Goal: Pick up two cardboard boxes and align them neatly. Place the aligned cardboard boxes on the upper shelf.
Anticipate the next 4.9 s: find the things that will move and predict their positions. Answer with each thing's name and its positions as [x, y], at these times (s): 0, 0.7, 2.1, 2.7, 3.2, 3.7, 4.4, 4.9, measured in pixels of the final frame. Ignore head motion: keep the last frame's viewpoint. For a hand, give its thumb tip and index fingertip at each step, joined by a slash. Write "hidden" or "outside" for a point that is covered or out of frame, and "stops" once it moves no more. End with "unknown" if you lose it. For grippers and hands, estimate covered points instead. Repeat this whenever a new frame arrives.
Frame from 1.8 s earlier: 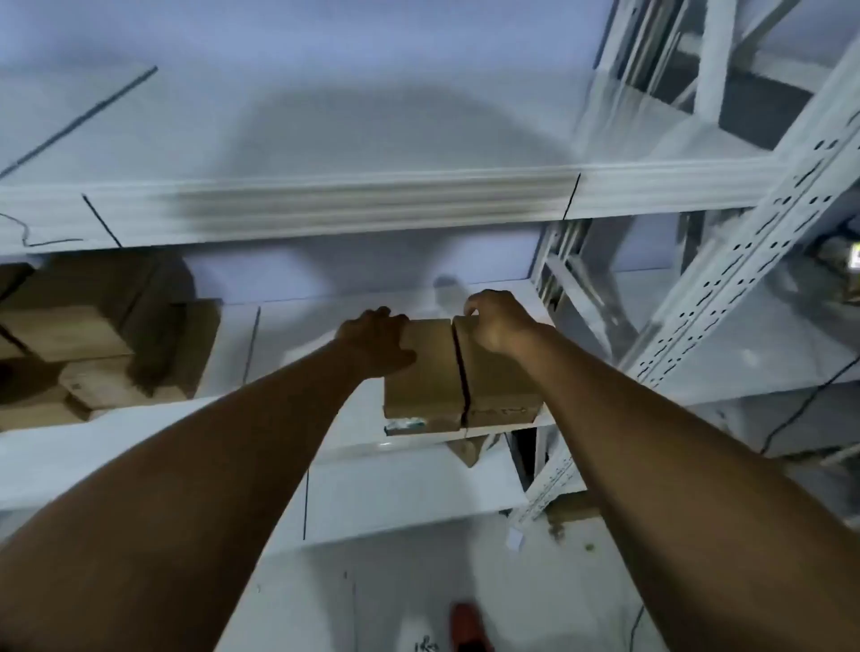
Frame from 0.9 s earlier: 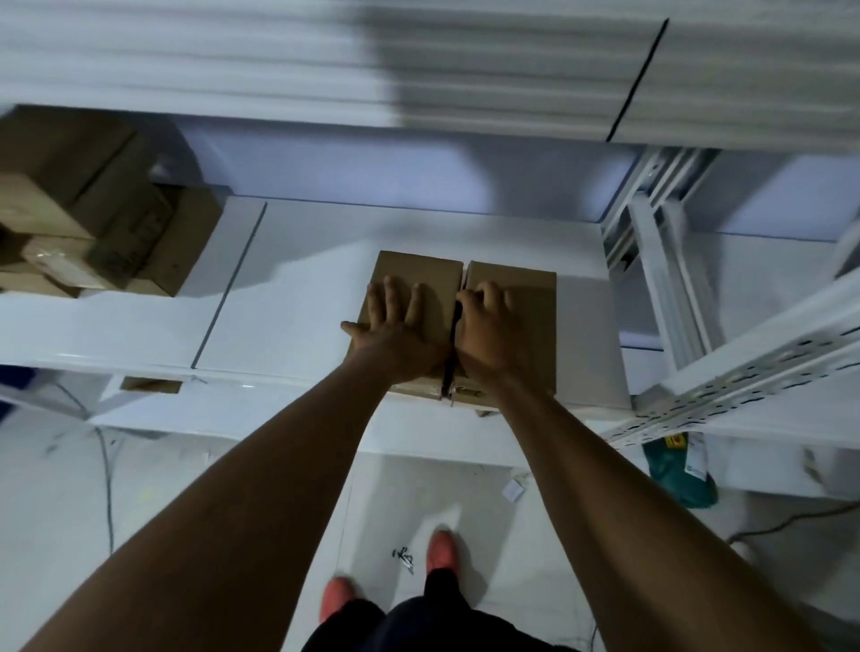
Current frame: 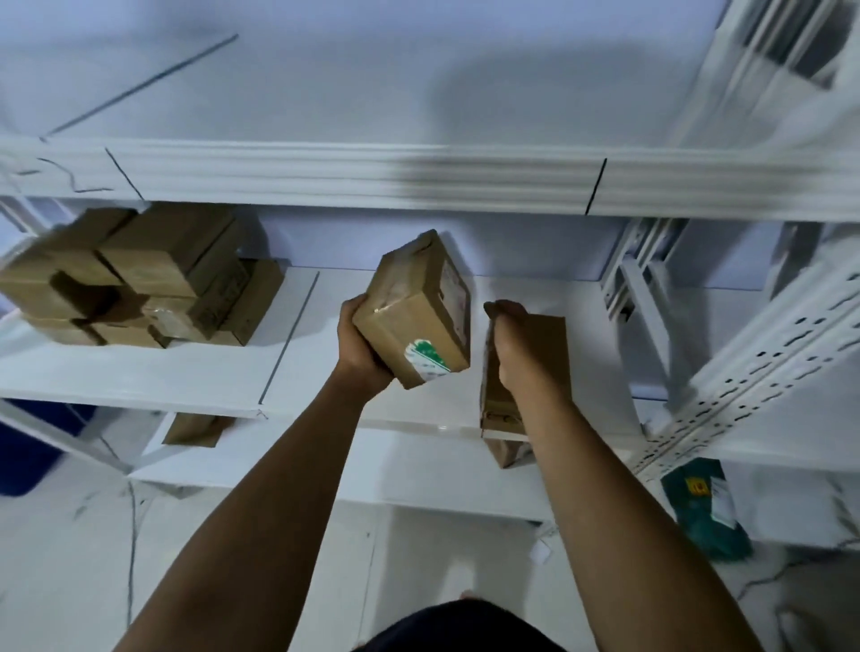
cardboard box with green and white tape: [414, 309] [386, 330] [430, 307] [433, 303] [434, 303] [434, 303] [420, 308] [401, 313]
left hand: [366, 295]/[404, 297] [346, 346]/[389, 327] [367, 325]/[386, 317] [365, 332]/[381, 312] [375, 332]/[384, 312] [366, 330]/[373, 297] [372, 308]/[337, 260] [348, 314]/[326, 265]
right hand: [488, 303]/[484, 308] [436, 331]/[422, 335] [462, 347]/[474, 301] [463, 350]/[477, 299] [466, 348]/[478, 296] [466, 348]/[482, 297] [462, 342]/[468, 303] [432, 356]/[450, 309]

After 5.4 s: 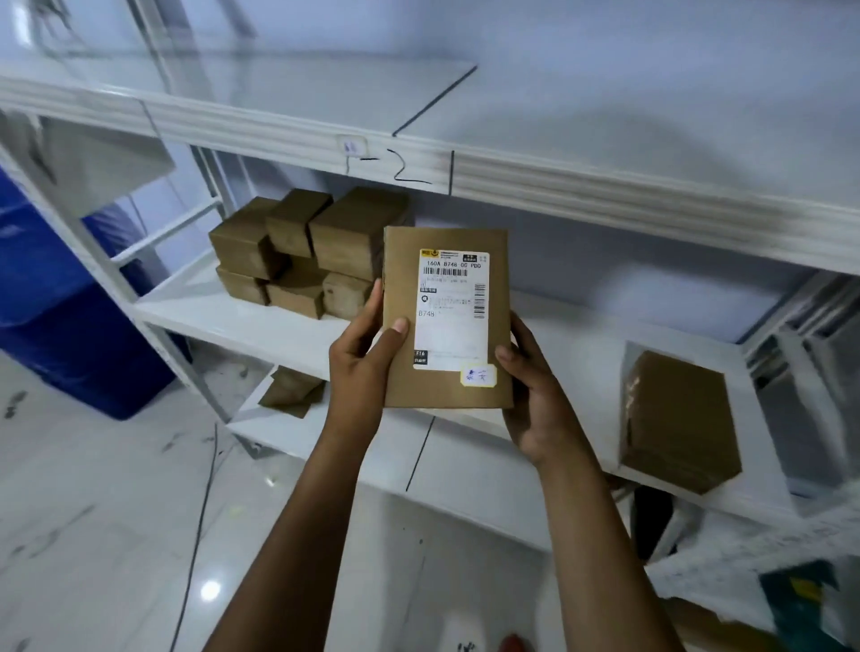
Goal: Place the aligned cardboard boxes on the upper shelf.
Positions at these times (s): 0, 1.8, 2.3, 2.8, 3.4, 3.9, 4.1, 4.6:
cardboard box with green and white tape: [447, 317] hidden [127, 12] [130, 13] [124, 15] stops

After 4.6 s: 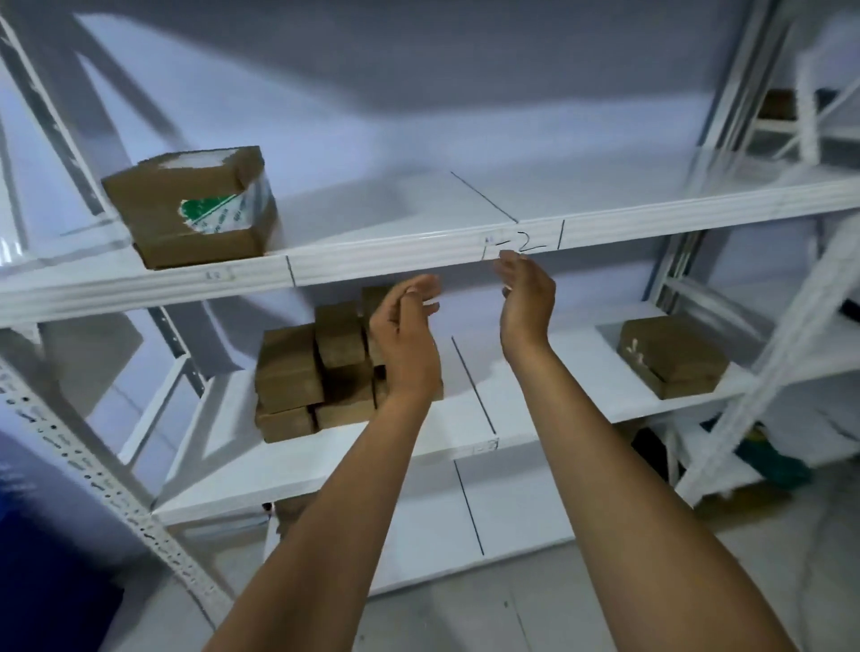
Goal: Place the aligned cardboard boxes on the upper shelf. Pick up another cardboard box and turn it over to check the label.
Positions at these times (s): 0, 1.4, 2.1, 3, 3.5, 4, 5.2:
cardboard box with handwritten numbers: [672, 355] [664, 360] [657, 317] [666, 308] [668, 304] [677, 308] [671, 303]
left hand: [409, 295]/[434, 280] [676, 353]/[666, 373] [670, 306]/[652, 318] [689, 322]/[671, 299] [682, 292]/[662, 282] [693, 288]/[654, 285] [686, 285]/[657, 279]
right hand: [512, 264]/[493, 258] [697, 346]/[703, 346] [707, 313]/[703, 311] [689, 295]/[693, 297] [712, 282]/[691, 291] [734, 281]/[710, 277] [721, 277]/[699, 275]

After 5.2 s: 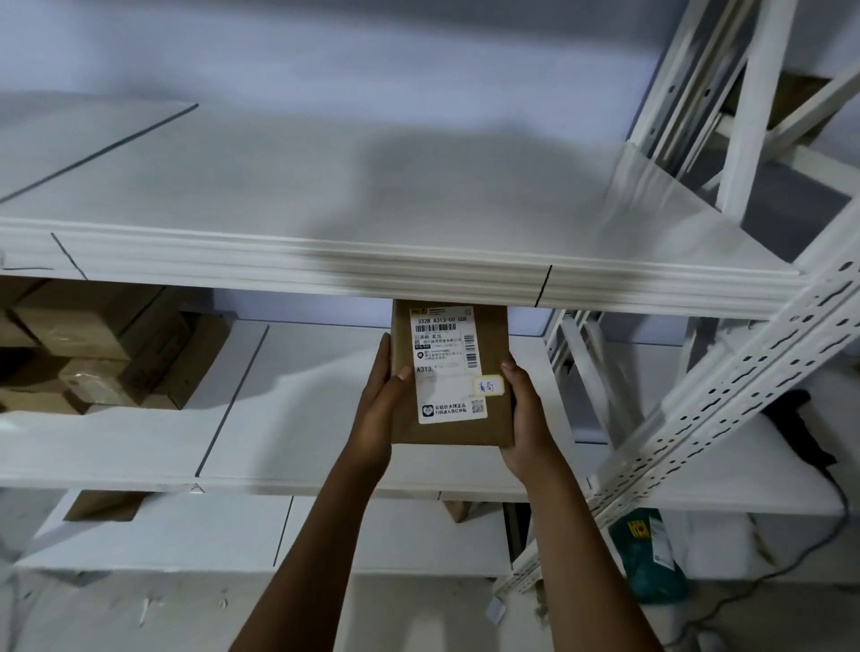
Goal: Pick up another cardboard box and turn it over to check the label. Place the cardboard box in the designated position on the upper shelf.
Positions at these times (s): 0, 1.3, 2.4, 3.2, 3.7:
cardboard box with handwritten numbers: [451, 374] [253, 482] outside outside outside
left hand: [410, 368]/[407, 340] [136, 521]/[179, 423] outside outside outside
right hand: [499, 363]/[477, 350] [346, 456]/[310, 423] outside outside outside

